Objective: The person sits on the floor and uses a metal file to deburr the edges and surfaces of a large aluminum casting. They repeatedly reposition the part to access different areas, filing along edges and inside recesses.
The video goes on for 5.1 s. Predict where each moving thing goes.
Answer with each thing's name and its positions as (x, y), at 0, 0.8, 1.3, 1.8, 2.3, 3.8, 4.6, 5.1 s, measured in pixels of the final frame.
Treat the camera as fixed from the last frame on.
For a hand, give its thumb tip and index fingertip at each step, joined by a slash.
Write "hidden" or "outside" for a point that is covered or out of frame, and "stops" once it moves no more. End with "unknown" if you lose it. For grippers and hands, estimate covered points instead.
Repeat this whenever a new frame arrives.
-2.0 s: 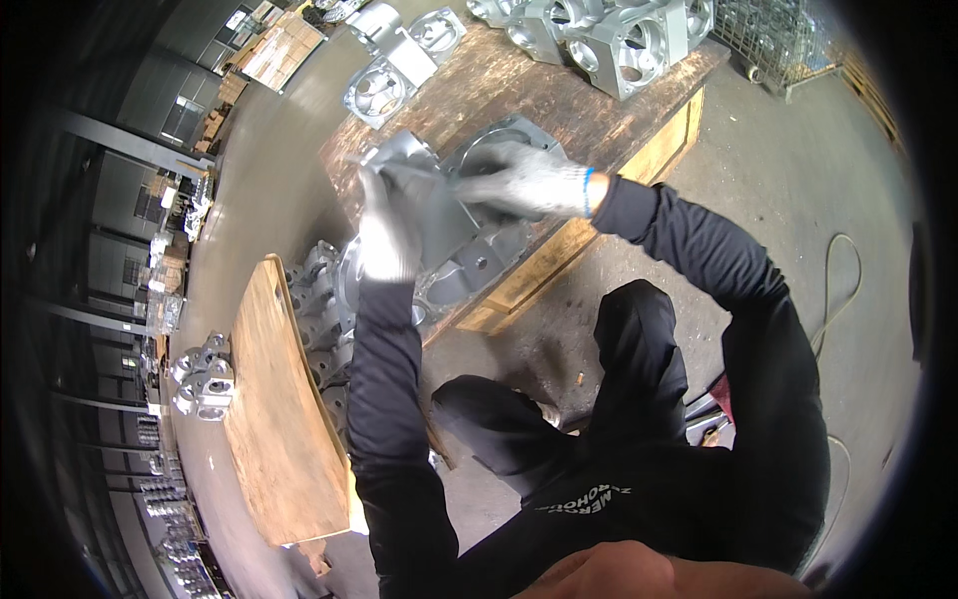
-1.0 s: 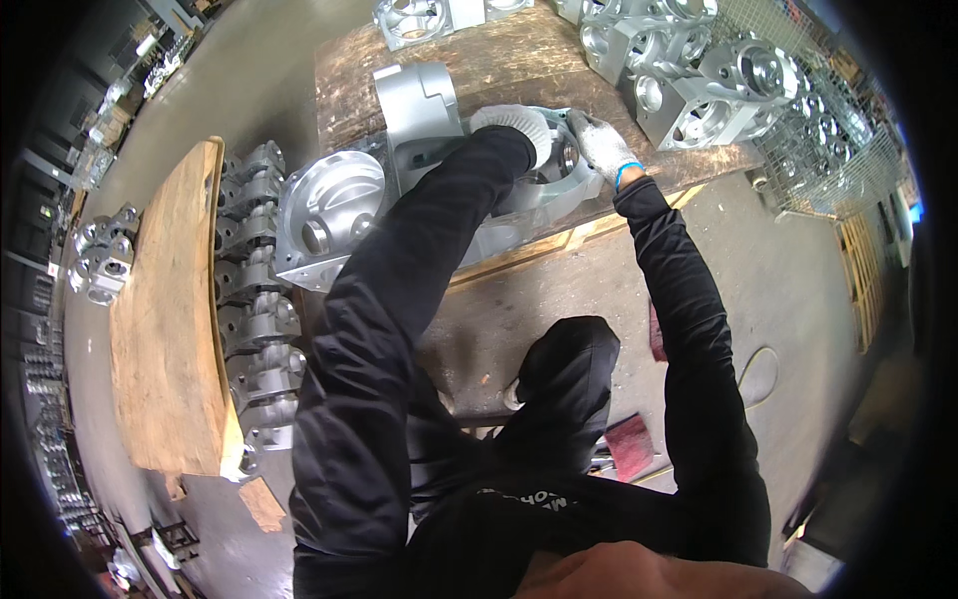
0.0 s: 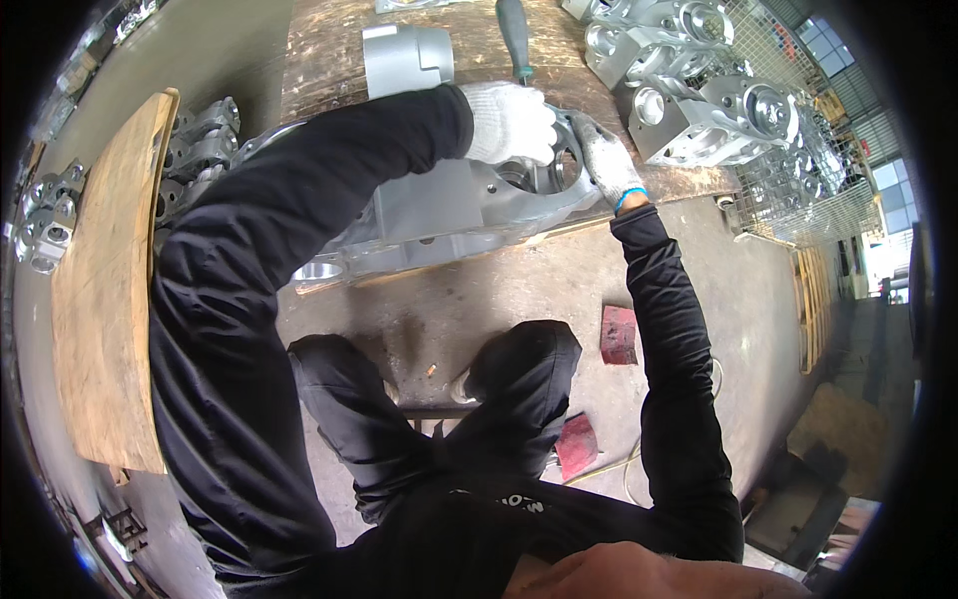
large aluminum casting: (431, 195) (438, 208) (423, 169) (428, 158) (430, 158) (421, 177) stops
metal file with dark handle: (524, 78) (579, 113) (629, 191) (598, 158) (597, 148) (523, 104) (596, 179) (575, 191)
left hand: (526, 149)/(539, 155) (629, 9)/(649, 29) (339, 177)/(326, 172) (339, 183)/(317, 175) (338, 184)/(321, 166) (377, 227)/(331, 223) (371, 225)/(328, 218) (366, 214)/(324, 201)
right hand: (574, 124)/(571, 117) (542, 147)/(568, 100) (641, 220)/(630, 194) (619, 183)/(605, 155) (608, 170)/(596, 143) (552, 133)/(544, 119) (597, 222)/(602, 191) (579, 216)/(579, 189)

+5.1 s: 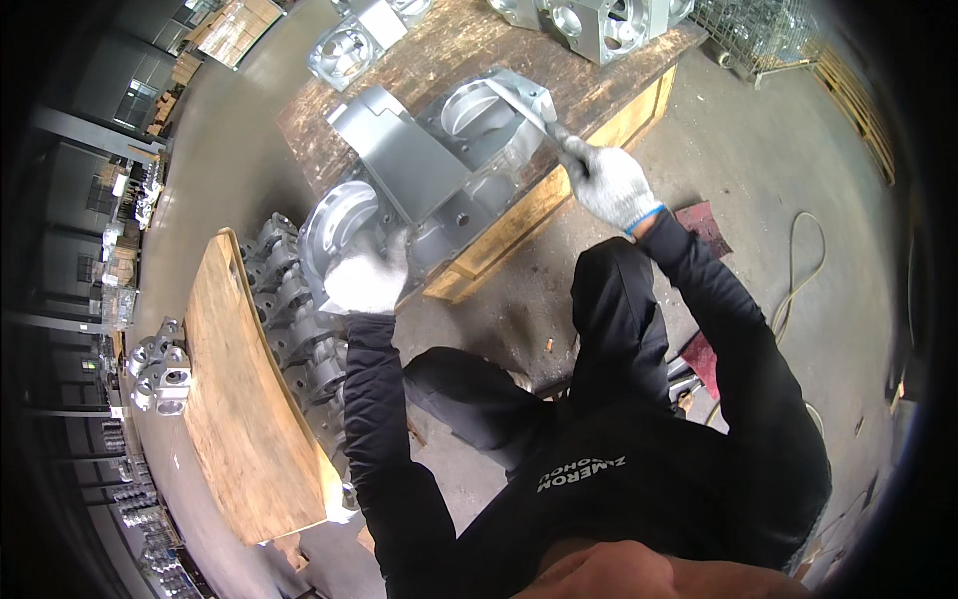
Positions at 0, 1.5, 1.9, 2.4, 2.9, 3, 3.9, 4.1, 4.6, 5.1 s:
large aluminum casting: (427, 183) (417, 179) (419, 170) (422, 171) (423, 170) (421, 171) (414, 182) (411, 186) (400, 193) (406, 188)
metal file with dark handle: (542, 124) (468, 153) (542, 123) (539, 108) (547, 125) (545, 119) (468, 154) (473, 163) (450, 165) (410, 201)
left hand: (401, 229)/(369, 236) (393, 206)/(365, 214) (388, 204)/(361, 218) (379, 210)/(353, 216) (375, 210)/(353, 227) (375, 209)/(352, 226) (359, 233)/(345, 233) (360, 233)/(347, 231) stops
right hand: (558, 140)/(544, 121) (477, 180)/(473, 154) (543, 170)/(539, 143) (544, 122)/(546, 97) (545, 142)/(545, 127) (545, 137)/(544, 119) (498, 188)/(484, 161) (502, 209)/(489, 177) (472, 192)/(452, 164) (439, 233)/(422, 201)

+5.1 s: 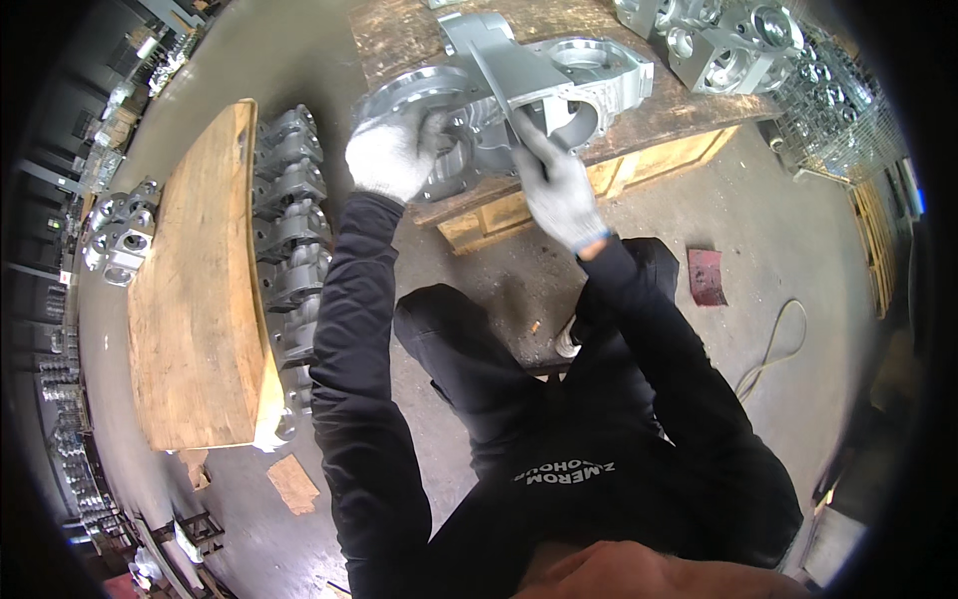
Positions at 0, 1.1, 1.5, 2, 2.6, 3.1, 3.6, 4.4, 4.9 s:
metal file with dark handle: (507, 111) (504, 174) (530, 218) (498, 188) (525, 241) (488, 179) (480, 284) (396, 216) (402, 211)
right hand: (522, 154)/(518, 116) (525, 223)/(520, 186) (546, 258)/(541, 222) (513, 238)/(506, 201) (545, 269)/(537, 240) (503, 227)/(499, 193) (498, 306)/(487, 297) (396, 205)/(390, 218) (425, 204)/(416, 211)

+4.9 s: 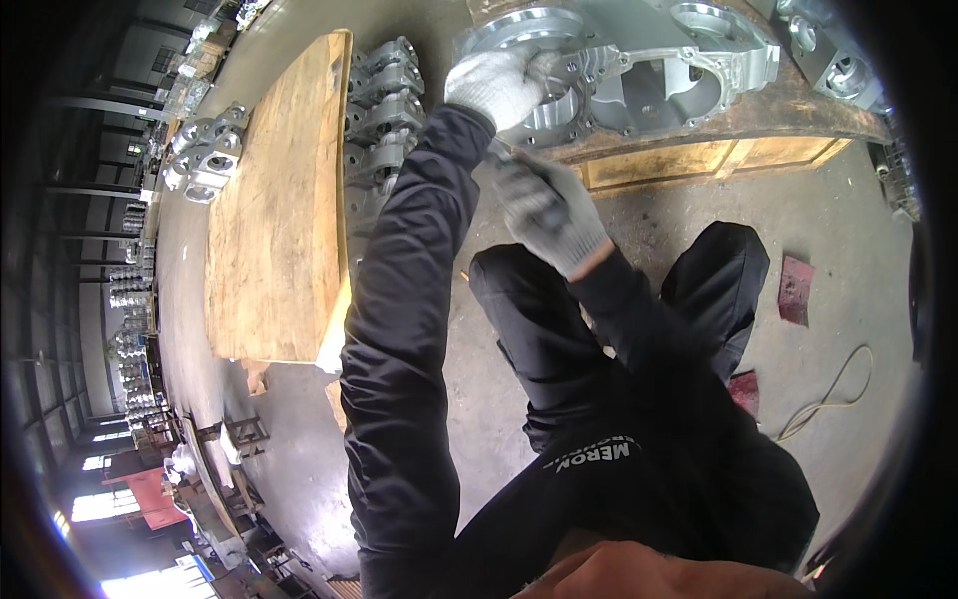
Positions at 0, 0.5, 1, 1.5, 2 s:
metal file with dark handle: (503, 154) (502, 152) (514, 161) (536, 173) (595, 245)
right hand: (529, 151)/(518, 157) (545, 162)/(522, 152) (546, 163)/(525, 155) (564, 171)/(543, 169) (615, 268)/(597, 257)

